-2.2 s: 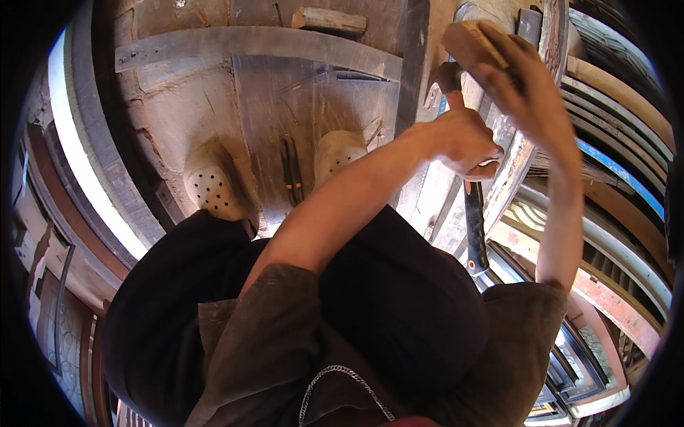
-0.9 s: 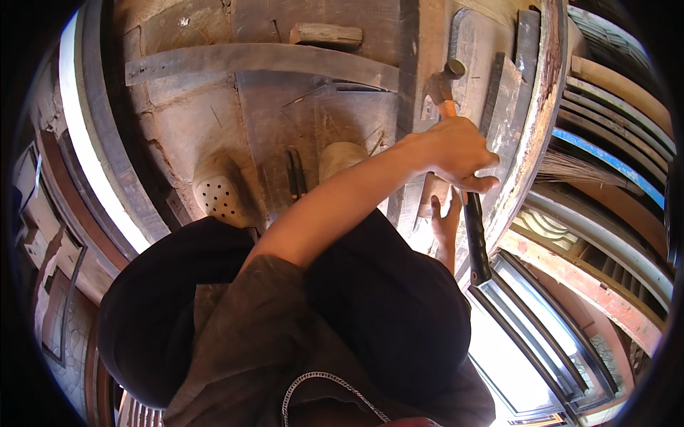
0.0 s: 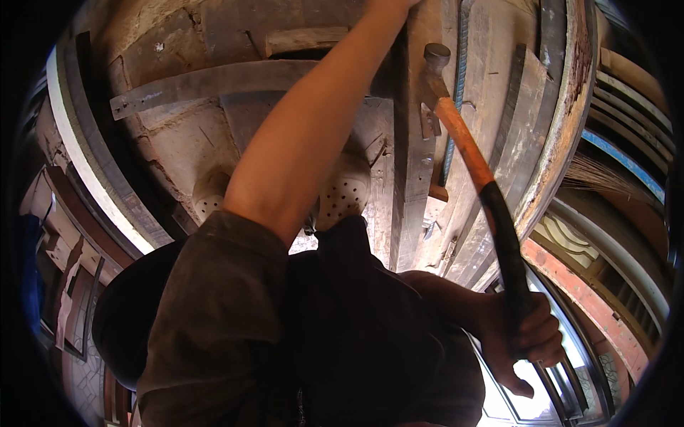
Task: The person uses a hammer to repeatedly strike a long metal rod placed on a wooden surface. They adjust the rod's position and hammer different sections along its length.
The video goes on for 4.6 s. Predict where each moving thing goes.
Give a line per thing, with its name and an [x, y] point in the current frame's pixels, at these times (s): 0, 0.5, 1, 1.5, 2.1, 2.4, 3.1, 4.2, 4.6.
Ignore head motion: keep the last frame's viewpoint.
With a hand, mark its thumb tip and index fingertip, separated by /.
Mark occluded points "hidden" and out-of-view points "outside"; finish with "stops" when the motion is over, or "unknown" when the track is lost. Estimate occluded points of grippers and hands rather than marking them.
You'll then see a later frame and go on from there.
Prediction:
claw hammer with orange and black handle: [487, 192] [557, 108] [556, 101] [551, 103] [552, 127] [544, 134] [290, 146] [352, 218] [352, 218]
long dark brown wooden beam: [415, 181] [415, 181] [415, 181] [415, 181] [415, 181] [415, 181] [415, 181] [398, 200] [383, 218]
left hand: outside outside [444, 131]/[445, 118] [422, 141]/[413, 115] [437, 182]/[435, 176] [294, 168]/[300, 159] [191, 219]/[186, 187] [173, 180]/[175, 139] [202, 158]/[221, 127]

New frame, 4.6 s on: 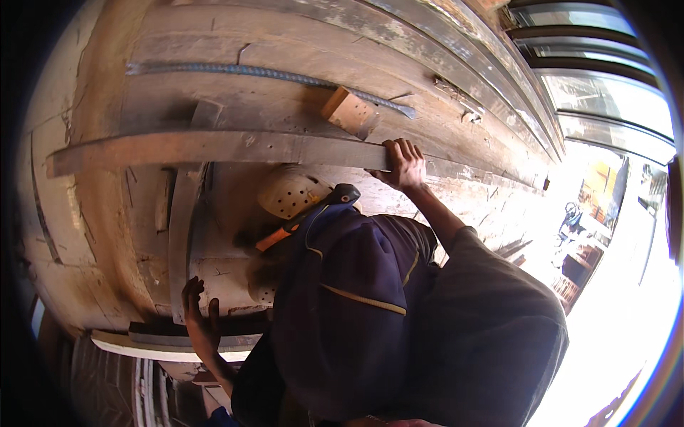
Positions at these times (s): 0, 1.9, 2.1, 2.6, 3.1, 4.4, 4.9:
long dark brown wooden beam: [358, 155] [441, 289] [419, 328] [410, 370] outside [262, 349] [215, 331]
right hand: [371, 168]/[386, 143] [438, 357]/[351, 345] [335, 397]/[214, 359] outside outside [182, 385]/[170, 363] [154, 371]/[144, 351]

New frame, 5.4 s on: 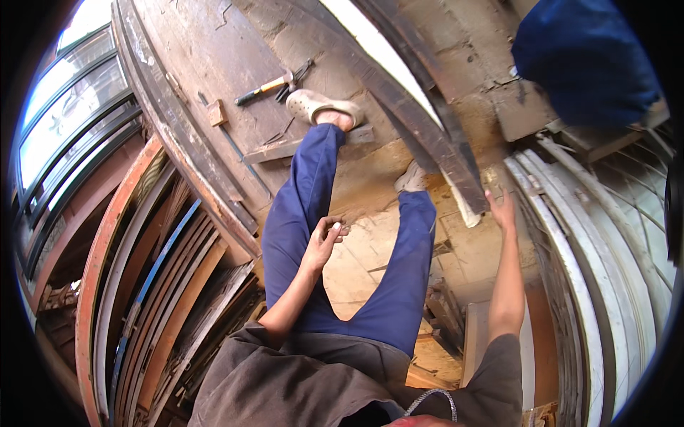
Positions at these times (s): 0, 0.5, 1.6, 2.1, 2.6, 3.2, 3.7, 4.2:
long dark brown wooden beam: [387, 91] [282, 12] outside outside outside outside outside outside
left hand: [338, 224]/[342, 220] [264, 209]/[277, 205] unknown
right hand: [485, 195]/[502, 190] [447, 231]/[462, 226] outside unknown

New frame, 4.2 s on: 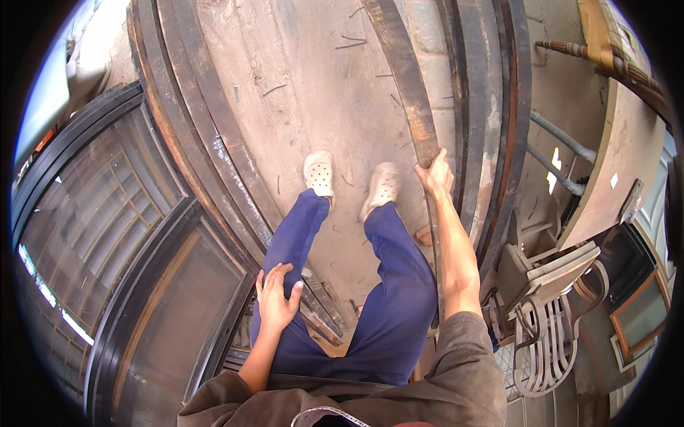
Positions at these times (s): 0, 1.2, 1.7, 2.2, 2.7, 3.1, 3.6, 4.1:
long dark brown wooden beam: [423, 133] [440, 324] stops
left hand: [300, 284]/[289, 268] [378, 300]/[363, 283] [370, 238]/[348, 214] [516, 246]/[503, 213] [447, 424]/[439, 418] outside outside outside
right hand: [419, 167]/[442, 154] [467, 234]/[473, 229] [449, 327]/[443, 318] [300, 338]/[287, 330] [284, 345]/[279, 335] [271, 335]/[266, 325] [312, 362]/[310, 355] [304, 376]/[299, 370]

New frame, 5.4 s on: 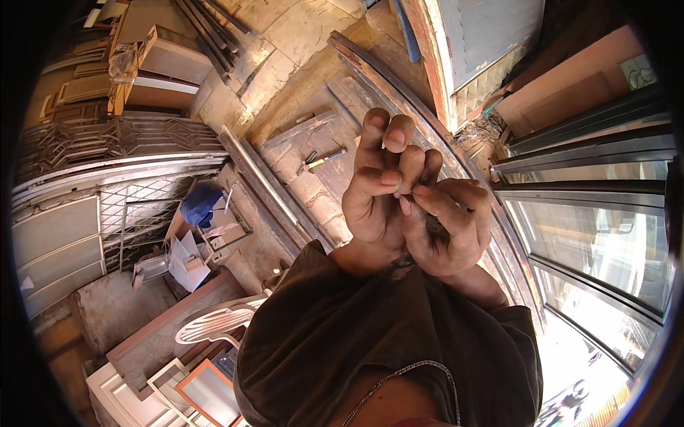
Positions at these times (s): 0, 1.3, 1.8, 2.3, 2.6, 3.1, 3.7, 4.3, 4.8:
long weathered grey wooden plank: [358, 98] [358, 98] [358, 98] [358, 98] [358, 98] [436, 166] [422, 160] [415, 163] [420, 195]
left hand: [393, 183]/[369, 112] [426, 234]/[433, 169] [410, 209]/[412, 148] [358, 234]/[352, 225] [364, 230]/[357, 227] [366, 214]/[365, 209] [362, 221]/[363, 214] [358, 219]/[356, 217] [356, 216]/[353, 216]
right hand: [399, 198]/[417, 192] [441, 234]/[453, 234] [443, 229]/[460, 228] [464, 250]/[470, 241] [444, 246]/[449, 244] [430, 184]/[442, 176] [428, 183]/[438, 175] [418, 190]/[428, 180] [400, 189]/[410, 184]

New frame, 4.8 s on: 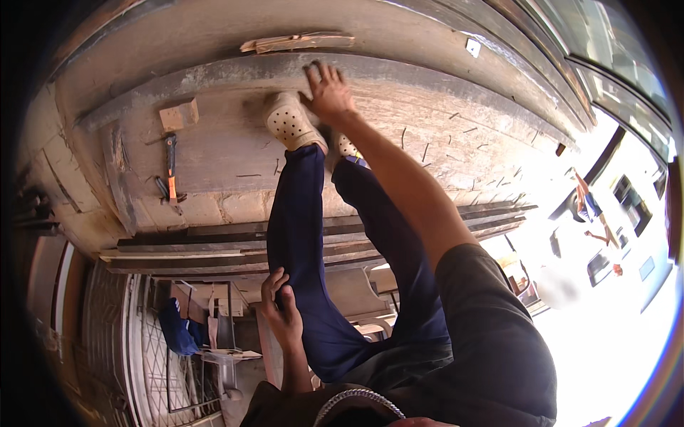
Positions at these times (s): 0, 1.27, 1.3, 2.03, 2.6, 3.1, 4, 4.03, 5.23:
long weathered grey wooden plank: [347, 73] [315, 43] [311, 41] [325, 65] [310, 70] [351, 73] [294, 98] [293, 101] [254, 115]
left hand: [285, 285]/[280, 272] [259, 79]/[244, 46] [260, 79]/[245, 46] [254, 88]/[237, 56] [240, 90]/[232, 58] [234, 90]/[224, 61] [245, 130]/[241, 91] [245, 135]/[241, 97] [207, 138]/[182, 129]
right hand: [300, 95]/[308, 67] [416, 39]/[425, 59] [419, 38]/[428, 59] [420, 58]/[424, 59] [388, 90]/[403, 66] [378, 81]/[395, 62] [396, 116]/[401, 92] [396, 119]/[400, 95] [326, 114]/[321, 89]

